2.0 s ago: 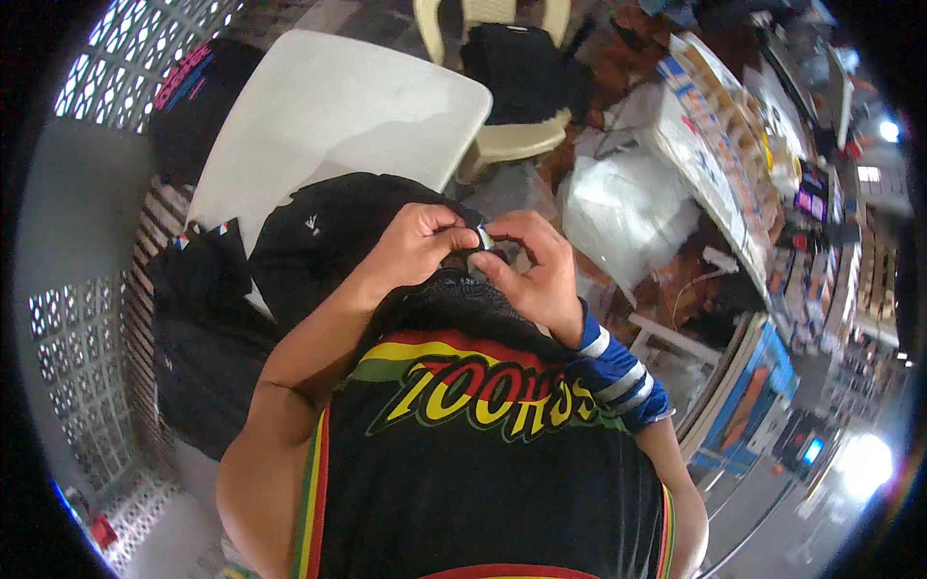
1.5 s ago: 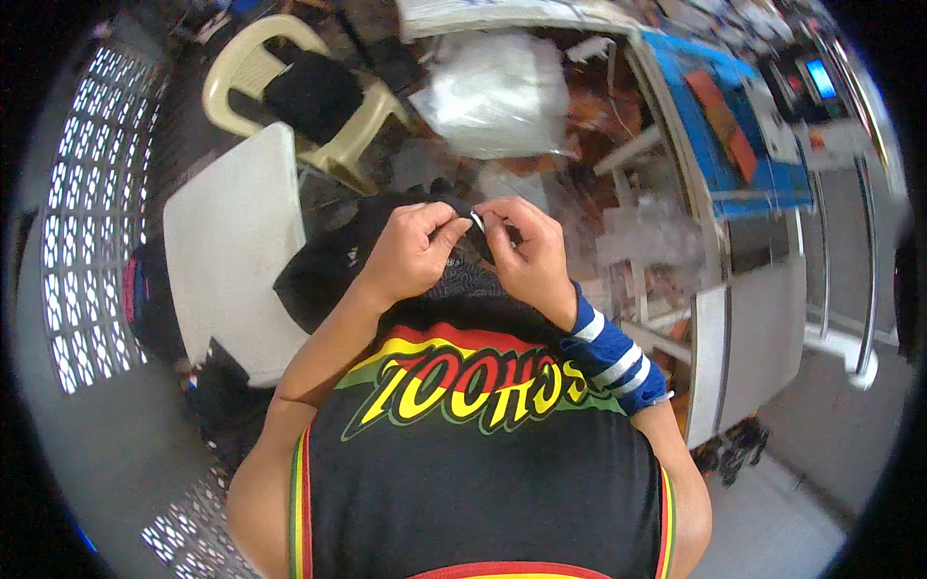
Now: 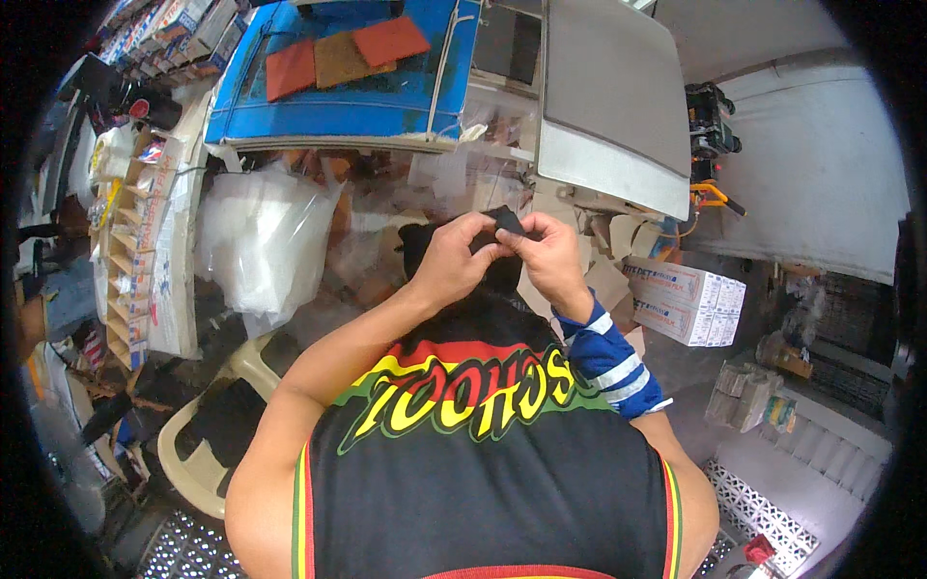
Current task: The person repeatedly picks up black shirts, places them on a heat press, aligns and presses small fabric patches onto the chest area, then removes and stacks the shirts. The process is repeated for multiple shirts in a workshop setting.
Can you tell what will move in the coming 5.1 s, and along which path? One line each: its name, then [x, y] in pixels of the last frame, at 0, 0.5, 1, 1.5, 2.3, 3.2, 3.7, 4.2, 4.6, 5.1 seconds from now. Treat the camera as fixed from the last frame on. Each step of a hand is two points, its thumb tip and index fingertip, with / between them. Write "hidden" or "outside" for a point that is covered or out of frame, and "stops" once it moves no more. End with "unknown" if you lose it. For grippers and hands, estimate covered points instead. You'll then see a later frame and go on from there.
black T-shirt with flag patch: [471, 258] [532, 227] [534, 191] [610, 123] [529, 31] outside [546, 34] [524, 47] stops
blue sliding heat press head: [348, 65] [348, 65] [348, 65] [348, 65] [348, 65] [348, 65] [348, 65] [348, 65] outside outside
left hand: [501, 244]/[496, 228] [523, 193]/[518, 190] [574, 235]/[576, 227] [539, 72]/[548, 59] outside outside [550, 47]/[558, 37] outside outside/[292, 5] [584, 80]/[564, 22]
right hand: [501, 235]/[506, 237] [566, 193]/[577, 198] [542, 166]/[534, 164] [645, 131]/[623, 122] [633, 55]/[608, 36] outside [634, 67]/[627, 61] [644, 75]/[658, 68] [660, 106]/[661, 97] [662, 64]/[658, 53]

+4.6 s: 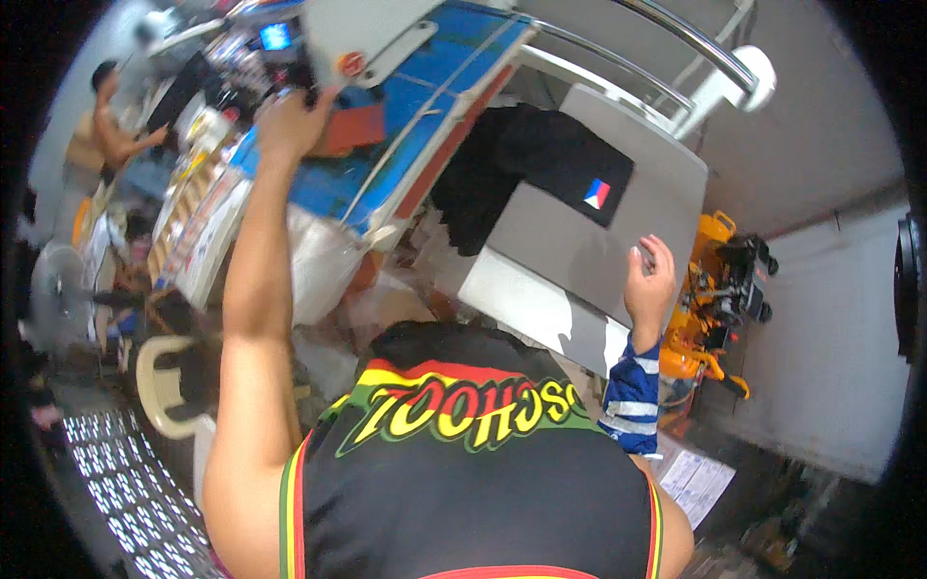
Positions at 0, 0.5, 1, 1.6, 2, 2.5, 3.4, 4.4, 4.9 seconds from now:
black T-shirt with flag patch: hidden [340, 98] [340, 98] [336, 89] [234, 107] [167, 267] [192, 469] [254, 520] [241, 510]
blue sliding heat press head: [384, 94] [473, 128] [647, 182] [634, 191] [622, 207] stops
left hand: [335, 93]/[304, 104] [454, 214]/[440, 155] [300, 141]/[305, 139] [314, 64]/[324, 58] [243, 50]/[250, 37] [232, 312]/[222, 306] [272, 528]/[264, 529] [262, 486]/[260, 500] [218, 386]/[214, 382]
right hand: [635, 253]/[643, 241] [594, 199]/[602, 186] [718, 248]/[755, 255] [748, 250]/[774, 265] [265, 63]/[264, 36] [144, 252]/[147, 247] [166, 365]/[165, 367] [275, 323]/[275, 317] [330, 315]/[333, 309]

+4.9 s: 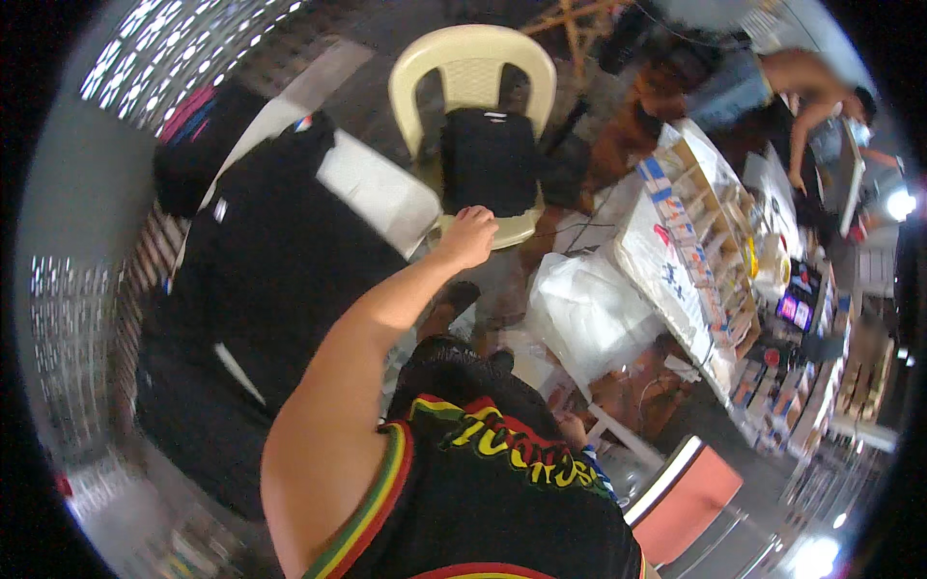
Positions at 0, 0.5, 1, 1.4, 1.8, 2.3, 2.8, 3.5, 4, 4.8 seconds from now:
plain black T-shirt: [488, 159] [490, 156] [566, 401] [576, 477] [534, 500] [489, 488] [558, 522] [646, 504] [711, 535] [667, 500]
left hand: [483, 236]/[488, 225] [496, 201]/[504, 189] [518, 403]/[534, 408] [605, 436]/[615, 432] [525, 494]/[545, 489] [521, 487]/[509, 486] [543, 497]/[562, 510] [707, 424]/[710, 427] [762, 483]/[772, 480] [708, 416]/[705, 410]
right hand: [546, 415]/[550, 410] [525, 399]/[528, 399] [583, 408]/[584, 402] [602, 488]/[618, 484] [507, 504]/[509, 508] [465, 490]/[464, 481] [542, 526]/[558, 517] [554, 571]/[563, 567] outside [587, 565]/[575, 564]

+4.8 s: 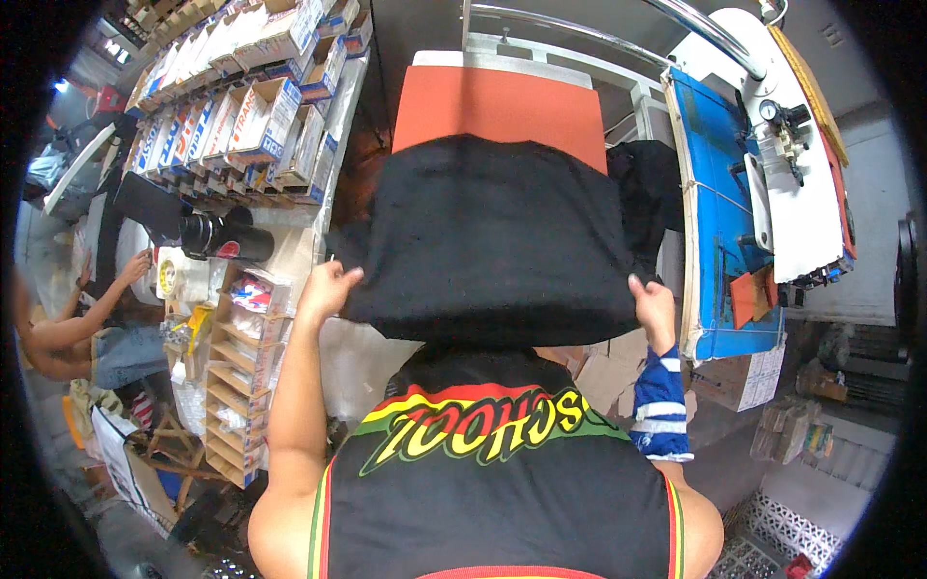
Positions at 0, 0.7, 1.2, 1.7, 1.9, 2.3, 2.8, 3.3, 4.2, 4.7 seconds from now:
plain black T-shirt: [492, 239] [483, 253] [508, 326] [502, 232] [477, 319] [495, 218] [496, 218] [493, 239] stops
left hand: [353, 256]/[352, 252] [387, 192]/[380, 180] [362, 288]/[357, 286] [253, 166]/[261, 163] [163, 284]/[178, 264] [326, 91]/[318, 85] [349, 225]/[362, 228] [386, 281]/[384, 270] [337, 273]/[340, 270] [362, 272]/[376, 277]
right hand: [636, 270]/[638, 280] [588, 201]/[596, 174] [657, 265]/[651, 261] [727, 181]/[721, 188] [796, 304]/[786, 295] [655, 128]/[663, 125] [622, 238]/[603, 237] [612, 290]/[621, 280] [561, 251]/[563, 234] [626, 259]/[618, 264]

